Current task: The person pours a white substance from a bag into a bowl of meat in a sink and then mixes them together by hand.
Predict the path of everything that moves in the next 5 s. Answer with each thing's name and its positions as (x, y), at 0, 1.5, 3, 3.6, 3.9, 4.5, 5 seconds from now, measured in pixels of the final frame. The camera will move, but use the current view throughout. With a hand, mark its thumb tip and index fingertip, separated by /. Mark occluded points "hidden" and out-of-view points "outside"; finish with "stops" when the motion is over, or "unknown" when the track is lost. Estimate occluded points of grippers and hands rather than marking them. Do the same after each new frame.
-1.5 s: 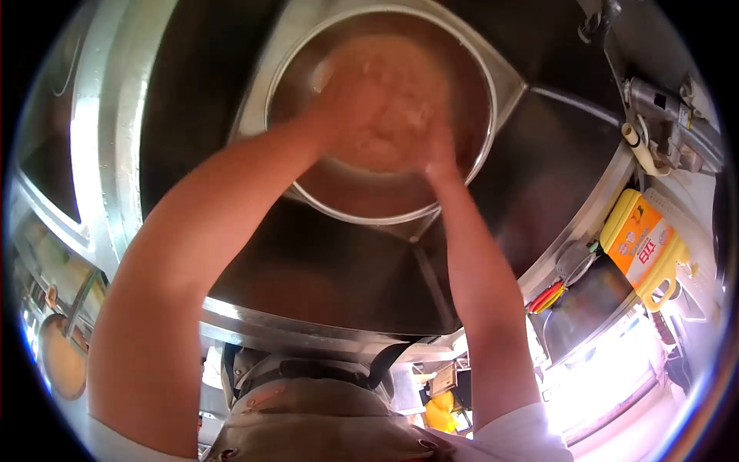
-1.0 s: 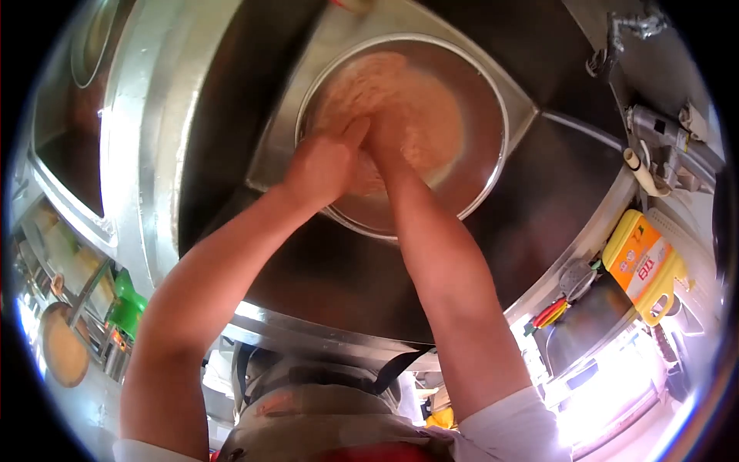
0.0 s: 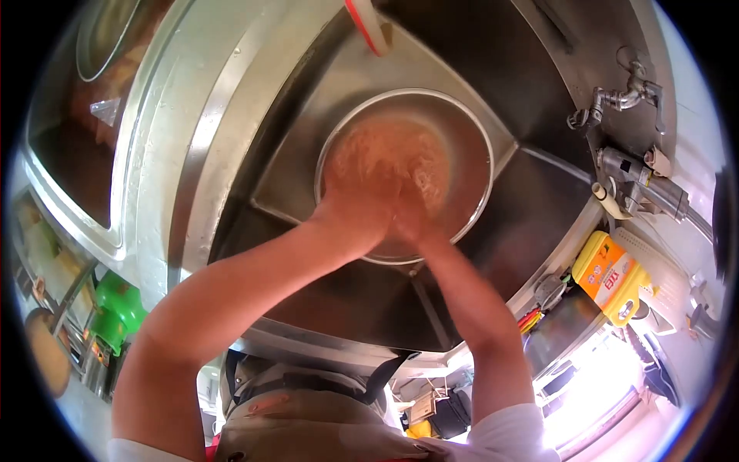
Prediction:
shredded raw meat: (390, 159) (399, 158) (392, 162) (391, 159) (419, 145) (392, 158) (404, 164)
left hand: (380, 205)/(393, 176) (407, 139)/(407, 124) (391, 198)/(400, 169) (388, 188)/(386, 164) (422, 154)/(416, 145) (416, 208)/(412, 192) (405, 162)/(408, 147)
right hand: (377, 199)/(380, 171) (398, 158)/(401, 149) (394, 192)/(402, 169) (392, 204)/(396, 184) (396, 177)/(390, 172) (417, 174)/(414, 177) (412, 148)/(418, 141)

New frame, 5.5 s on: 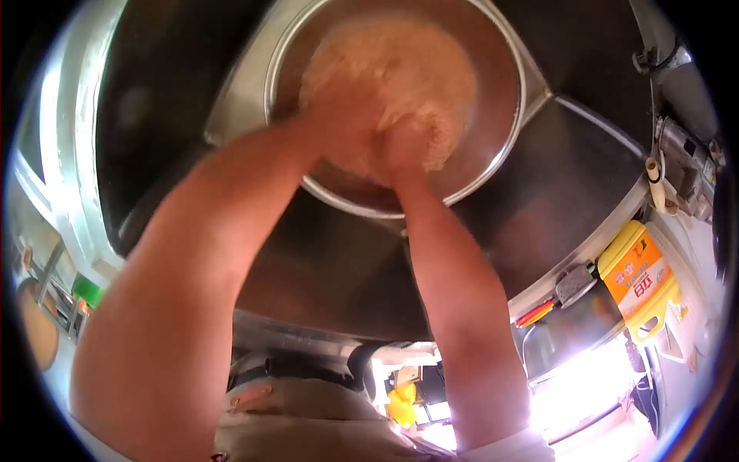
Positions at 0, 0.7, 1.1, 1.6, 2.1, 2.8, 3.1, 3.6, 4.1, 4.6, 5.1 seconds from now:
shredded raw meat: (390, 92) (386, 108) (387, 91) (375, 63) (414, 79) (393, 110) (386, 84) (389, 76) (427, 69) (385, 109) (391, 92)
left hand: (381, 116)/(378, 104) (402, 64)/(394, 48) (392, 132)/(398, 107) (391, 116)/(401, 94) (396, 55)/(405, 36) (435, 94)/(444, 94) (395, 142)/(407, 100) (391, 127)/(406, 103) (442, 69)/(444, 55) (424, 68)/(427, 58) (400, 77)/(409, 52)
right hand: (387, 127)/(393, 118) (406, 33)/(403, 31) (406, 142)/(414, 121) (373, 133)/(392, 107) (411, 107)/(398, 100) (431, 57)/(424, 62) (396, 134)/(405, 107) (413, 139)/(418, 106) (416, 101)/(410, 97) (425, 42)/(416, 47) (410, 94)/(419, 80)

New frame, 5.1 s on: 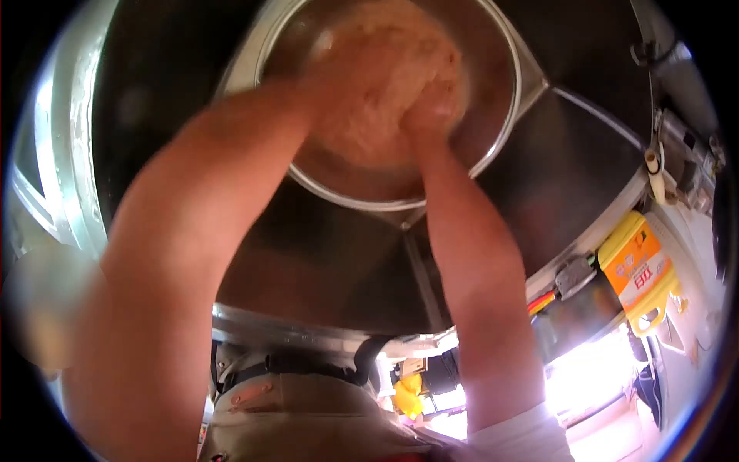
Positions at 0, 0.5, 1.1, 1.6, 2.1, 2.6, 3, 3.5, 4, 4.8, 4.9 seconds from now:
shredded raw meat: (387, 87) (386, 81) (390, 90) (380, 97) (384, 83) (403, 63) (415, 60) (389, 81) (382, 75) (401, 65) (406, 68)
left hand: (395, 72)/(404, 46) (367, 100)/(369, 80) (409, 51)/(408, 24) (384, 114)/(389, 77) (375, 133)/(379, 104) (398, 119)/(416, 89) (425, 49)/(425, 44) (423, 62)/(414, 46) (374, 114)/(381, 92) (407, 33)/(414, 28) (415, 33)/(421, 29)
right hand: (406, 88)/(414, 73) (367, 131)/(379, 117) (429, 39)/(428, 45) (392, 106)/(404, 94) (380, 135)/(389, 117) (394, 112)/(409, 94) (398, 87)/(401, 83) (401, 88)/(408, 76) (375, 133)/(382, 121) (413, 62)/(425, 53) (415, 70)/(426, 61)

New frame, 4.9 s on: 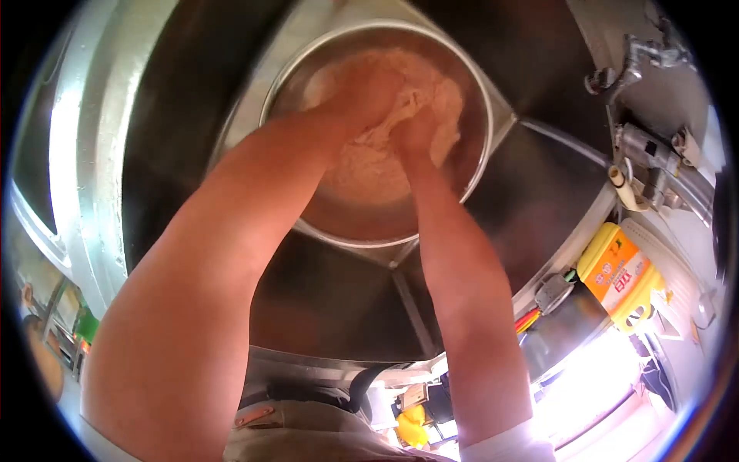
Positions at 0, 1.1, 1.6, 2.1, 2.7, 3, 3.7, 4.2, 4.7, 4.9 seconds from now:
shredded raw meat: (385, 121) (364, 130) (372, 134) (375, 139) (370, 160) (371, 159) (368, 143) (370, 128) (369, 127) (364, 150)
left hand: (391, 91)/(396, 84) (386, 144)/(382, 132) (381, 128)/(372, 116) (372, 143)/(371, 126) (415, 147)/(413, 130) (393, 121)/(385, 97) (371, 160)/(366, 130) (363, 181)/(375, 152) (388, 117)/(389, 106) (382, 95)/(379, 88)
right hand: (393, 121)/(403, 111) (374, 164)/(379, 153) (354, 187)/(361, 172) (383, 152)/(398, 138) (385, 202)/(385, 181) (414, 153)/(416, 133) (356, 177)/(364, 153) (375, 187)/(383, 165) (381, 162)/(377, 150) (410, 113)/(411, 106)

